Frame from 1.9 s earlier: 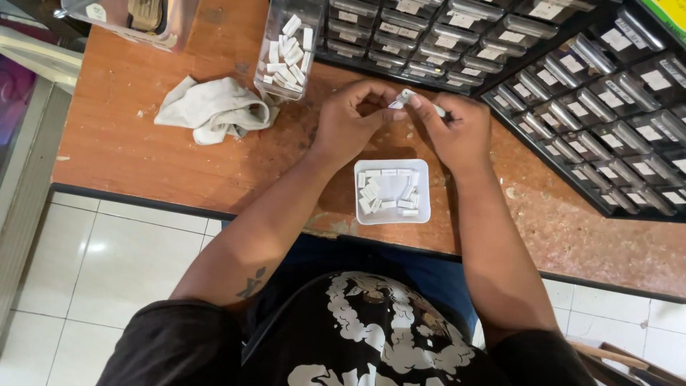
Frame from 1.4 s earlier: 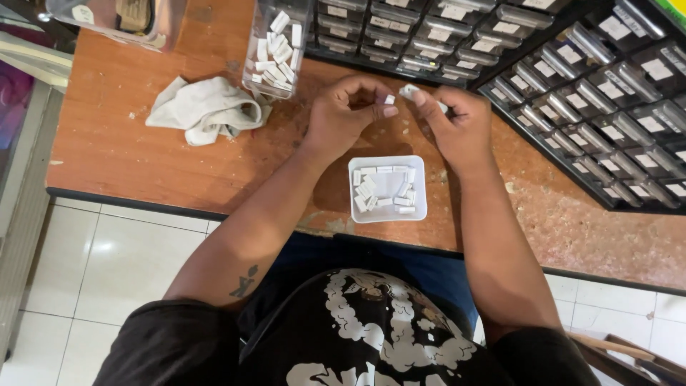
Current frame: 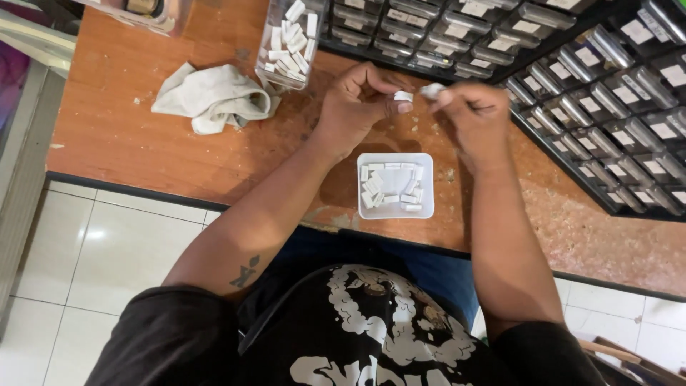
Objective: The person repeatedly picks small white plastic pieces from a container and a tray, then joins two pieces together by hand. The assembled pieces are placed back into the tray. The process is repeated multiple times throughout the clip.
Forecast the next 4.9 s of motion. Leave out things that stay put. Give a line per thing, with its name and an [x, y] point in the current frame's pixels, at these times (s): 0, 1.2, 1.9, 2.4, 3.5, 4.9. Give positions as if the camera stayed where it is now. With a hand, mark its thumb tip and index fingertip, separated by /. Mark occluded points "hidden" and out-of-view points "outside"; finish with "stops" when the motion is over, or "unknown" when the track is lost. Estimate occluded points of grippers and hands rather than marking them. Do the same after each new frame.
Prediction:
small white toothbrush: [442, 94] [446, 102] [431, 94] [431, 97] [437, 94] [415, 82]
small white rectangular piece: [403, 96] [404, 102] [406, 95] [397, 88] [403, 94] [399, 76]
left hand: [408, 106]/[389, 96] [409, 111]/[389, 102] [411, 106]/[393, 93] [402, 97]/[384, 90] [408, 101]/[388, 95] [403, 86]/[401, 67]
right hand: [437, 93]/[435, 101] [438, 100]/[437, 115] [434, 94]/[427, 115] [419, 92]/[441, 129] [447, 91]/[452, 128] [420, 79]/[434, 120]

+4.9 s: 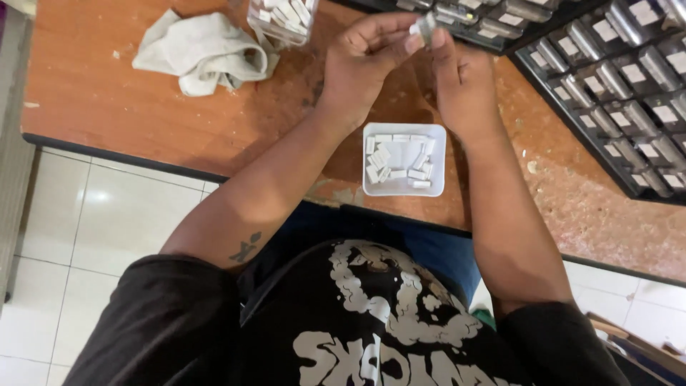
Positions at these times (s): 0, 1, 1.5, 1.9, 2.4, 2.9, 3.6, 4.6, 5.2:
small white toothbrush: [432, 38] [433, 40] [434, 32] [434, 36] [422, 52] [455, 23] [442, 38] [437, 48] [450, 67]
small white rectangular piece: [415, 29] [413, 27] [424, 37] [419, 21] [420, 15] [404, 14] [421, 32] [417, 47] [426, 63]
left hand: [418, 42]/[417, 18] [417, 40]/[417, 18] [427, 50]/[426, 29] [419, 36]/[419, 11] [423, 31]/[425, 9] [402, 21]/outside [416, 43]/[421, 21] [427, 57]/[429, 41] [427, 66]/[438, 50]
right hand: [439, 34]/[451, 85] [437, 34]/[435, 93] [444, 23]/[444, 90] [439, 31]/[441, 91] [419, 48]/[434, 96] [468, 28]/[448, 69] [448, 44]/[443, 79] [445, 48]/[447, 88] [425, 71]/[469, 83]

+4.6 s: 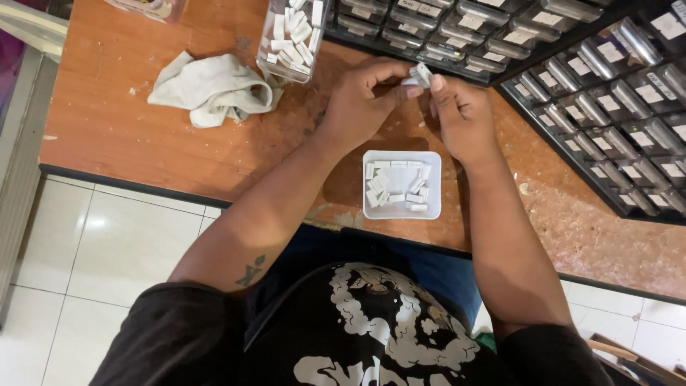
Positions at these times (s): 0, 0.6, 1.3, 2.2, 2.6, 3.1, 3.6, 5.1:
small white toothbrush: [428, 81] [441, 98] [442, 103] [449, 103] [438, 108] [458, 104] [451, 105] [435, 98]
small white rectangular piece: [409, 81] [418, 95] hidden hidden [425, 102] [426, 104] [415, 101] hidden
left hand: [419, 90]/[420, 76] [420, 98]/[429, 84] [421, 106]/[431, 92] [423, 105]/[435, 94] [419, 107]/[435, 97] [424, 107]/[436, 97] [414, 102]/[424, 92] unknown
right hand: [435, 82]/[438, 117] [418, 102]/[459, 113] [422, 110]/[460, 117] [430, 110]/[465, 118] [411, 110]/[451, 119] [437, 107]/[474, 117] [423, 121]/[453, 119] [419, 103]/[443, 112]

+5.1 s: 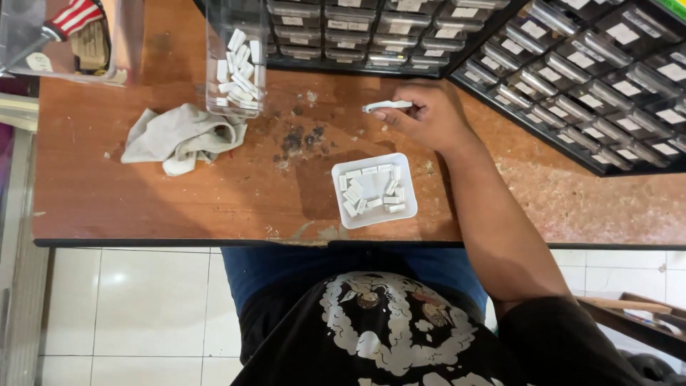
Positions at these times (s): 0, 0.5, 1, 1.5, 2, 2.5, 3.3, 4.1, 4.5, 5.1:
small white toothbrush: [389, 105] [386, 111] [388, 111] [387, 110] [390, 94] [384, 106] [395, 101] [394, 106] [397, 104] [400, 85]
small white rectangular piece: [370, 169] [370, 169] [370, 169] [370, 169] [370, 169] [370, 169] hidden hidden [372, 168] [372, 82]
right hand: [376, 113]/[401, 116] [375, 114]/[398, 122] [375, 113]/[399, 121] [381, 118]/[398, 123] [382, 102]/[404, 112] [376, 109]/[398, 119] [383, 103]/[402, 114] [381, 109]/[403, 119] [383, 107]/[402, 116] [389, 83]/[404, 101]

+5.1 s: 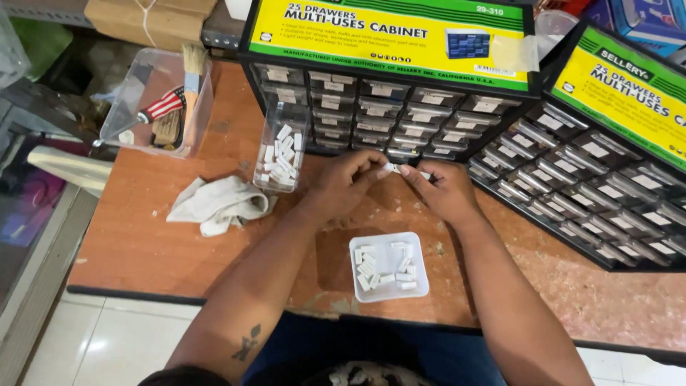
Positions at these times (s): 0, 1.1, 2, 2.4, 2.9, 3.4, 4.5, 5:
small white toothbrush: [412, 172] [409, 176] [412, 185] [421, 183] [402, 186] [421, 187] [412, 189] [400, 193]
small white rectangular piece: [388, 167] [385, 178] [392, 182] [391, 184] [392, 182] [395, 187] hidden [397, 189]
left hand: [381, 171]/[383, 162] [383, 185]/[383, 172] [385, 188]/[395, 177] [390, 189]/[396, 177] [391, 188]/[400, 176] [394, 192]/[401, 180] stops
right hand: [402, 169]/[415, 185] [397, 172]/[410, 185] [401, 187]/[418, 197] [405, 185]/[427, 193] [395, 188]/[413, 193] [403, 189]/[420, 192] [395, 194]/[415, 193] [388, 199]/[409, 196]

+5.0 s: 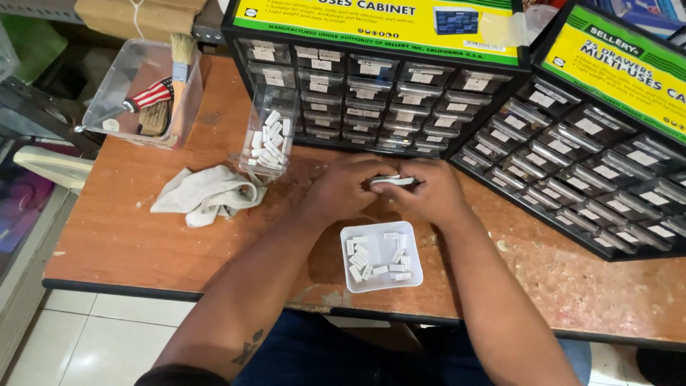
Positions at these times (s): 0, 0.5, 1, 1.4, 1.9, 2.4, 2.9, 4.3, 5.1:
small white toothbrush: [393, 181] [412, 179] [400, 182] [412, 179] [401, 184] [414, 175] [398, 180] [408, 178] [420, 179]
right hand: [381, 188]/[403, 184] [386, 189]/[407, 180] [380, 192]/[400, 179] [385, 191]/[401, 177] [380, 190]/[398, 177] [391, 196]/[413, 175] [385, 183]/[410, 184] [388, 189]/[412, 182] [393, 193]/[417, 182]

